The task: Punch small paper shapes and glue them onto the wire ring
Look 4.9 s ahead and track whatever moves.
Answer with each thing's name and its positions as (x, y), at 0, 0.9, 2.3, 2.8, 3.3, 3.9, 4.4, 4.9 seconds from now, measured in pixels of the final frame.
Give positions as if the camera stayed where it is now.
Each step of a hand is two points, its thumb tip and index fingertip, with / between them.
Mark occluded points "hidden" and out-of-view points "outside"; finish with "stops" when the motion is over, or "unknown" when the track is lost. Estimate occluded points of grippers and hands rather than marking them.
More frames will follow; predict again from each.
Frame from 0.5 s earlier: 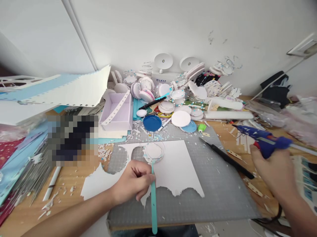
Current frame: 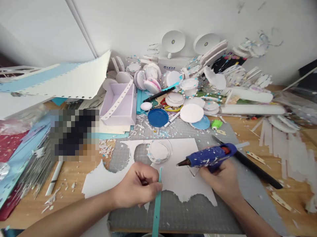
teal tweezers: (158, 205) (160, 207) (165, 209) (176, 196) (198, 199) (197, 200) (195, 198) (198, 192)
blue hot glue gun: (212, 157) (202, 158) (265, 140) stops
tiny light blue paper star: (161, 168) (164, 172) (162, 167) (166, 169) (169, 172) (168, 172) (170, 167) (170, 164)
left hand: (162, 188)/(147, 195) (162, 190)/(147, 198) (166, 181)/(147, 196) (167, 172)/(151, 197) (161, 166)/(167, 175) (159, 155)/(156, 166) (163, 162)/(163, 168) (163, 161)/(163, 171)
right hand: (202, 163)/(209, 172) (194, 167)/(192, 168) (232, 181)/(238, 176) (171, 189)/(168, 197) (189, 187)/(206, 204) (186, 186)/(206, 202) (188, 187)/(209, 202) unknown

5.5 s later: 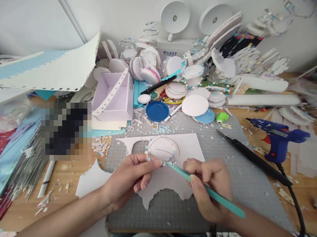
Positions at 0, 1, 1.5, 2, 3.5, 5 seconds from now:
teal tweezers: (207, 190) (225, 170) (209, 175) (209, 173) (217, 168) (214, 176)
decorated wire ring coil on white disc: (162, 151) (157, 144) (164, 154) (167, 157) (173, 162) (174, 158)
tiny light blue paper star: (170, 163) (166, 158) (173, 168) (173, 170) hidden hidden
left hand: (162, 161)/(157, 174) (158, 155)/(153, 168) (164, 164)/(160, 176) (164, 161)/(157, 177) (162, 165)/(160, 180) (167, 165)/(170, 175)
right hand: (193, 175)/(207, 185) (223, 155)/(216, 166) (181, 171)/(176, 169) (183, 169)/(175, 169) (192, 157)/(200, 173) (191, 160)/(194, 174)

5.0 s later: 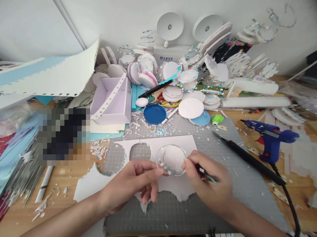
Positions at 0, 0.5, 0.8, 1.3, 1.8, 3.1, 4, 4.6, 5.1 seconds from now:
teal tweezers: (209, 176) (221, 171) (204, 171) (204, 170) (201, 173) (202, 164) (201, 163) (194, 166) (214, 166)
decorated wire ring coil on white disc: (171, 160) (166, 168) (169, 182) (165, 176) (163, 178) (164, 173) (164, 164) (161, 164) (156, 167)
left hand: (163, 167)/(167, 177) (157, 162)/(150, 179) (163, 174)/(156, 186) (160, 168)/(161, 168) (159, 168)/(158, 173) (158, 163)/(157, 171) (157, 159)/(159, 167) (154, 156)/(157, 161) (152, 153)/(154, 158)
right hand: (186, 162)/(190, 175) (190, 160)/(185, 167) (177, 167)/(177, 176) (177, 168)/(176, 173) (176, 172)/(176, 177) (176, 162)/(179, 171) (177, 158)/(178, 166) (171, 165)/(172, 172) (198, 140)/(185, 147)

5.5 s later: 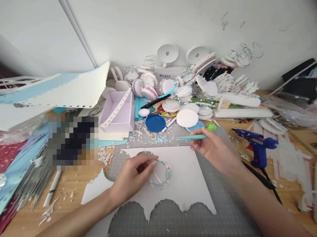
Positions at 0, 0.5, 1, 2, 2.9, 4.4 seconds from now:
teal tweezers: (192, 138) (194, 138) (180, 140) (184, 137) (175, 149) (188, 152)
tiny white paper shape: hidden hidden hidden hidden (164, 145) (167, 159)
left hand: (156, 162)/(160, 159) (149, 156)/(154, 152) (138, 150)/(139, 170) (139, 157)/(144, 164) (140, 157)/(145, 164) (165, 157)/(165, 152)
right hand: (201, 128)/(194, 136) (185, 138)/(186, 137) (172, 140)/(173, 140) (175, 138)/(177, 139) (169, 147)/(171, 149) (183, 151)/(188, 153)

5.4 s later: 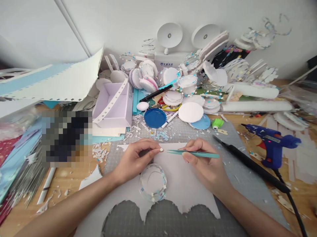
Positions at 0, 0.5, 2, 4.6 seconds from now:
teal tweezers: (194, 153) (193, 155) (194, 150) (137, 199)
blue hot glue gun: (273, 141) (273, 141) (273, 141) (220, 150)
tiny white paper shape: (161, 150) (163, 151) hidden (157, 165)
left hand: (160, 150)/(164, 153) (161, 151)/(166, 154) (143, 165)/(145, 159) (150, 178)/(137, 188)
right hand: (186, 153)/(189, 155) (184, 154)/(187, 156) (188, 149)/(191, 149) (205, 158)/(215, 163)

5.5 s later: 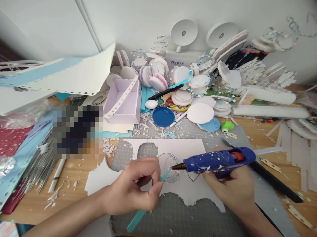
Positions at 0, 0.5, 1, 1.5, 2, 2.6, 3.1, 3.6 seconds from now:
teal tweezers: (149, 199) (148, 201) (146, 205) (146, 210) (200, 230) (223, 151) (215, 161) (208, 163)
blue hot glue gun: (222, 163) (224, 164) (306, 137) (290, 145) stops
decorated wire ring coil on white disc: (169, 168) (169, 168) (169, 168) (169, 168) (169, 169) (170, 171) (171, 178) (170, 184)
tiny white paper shape: (170, 168) (169, 169) (169, 170) (160, 157) (198, 158) (189, 148) (182, 164) (178, 169)
left hand: (158, 185)/(148, 190) (158, 185)/(148, 189) (159, 185)/(146, 192) (159, 172)/(152, 194) (200, 175)/(195, 199) (164, 152)/(163, 157) (166, 162)/(162, 172) (168, 165)/(164, 174)
right hand: (206, 165)/(205, 162) (204, 163)/(208, 162) (279, 142)/(297, 137) unknown

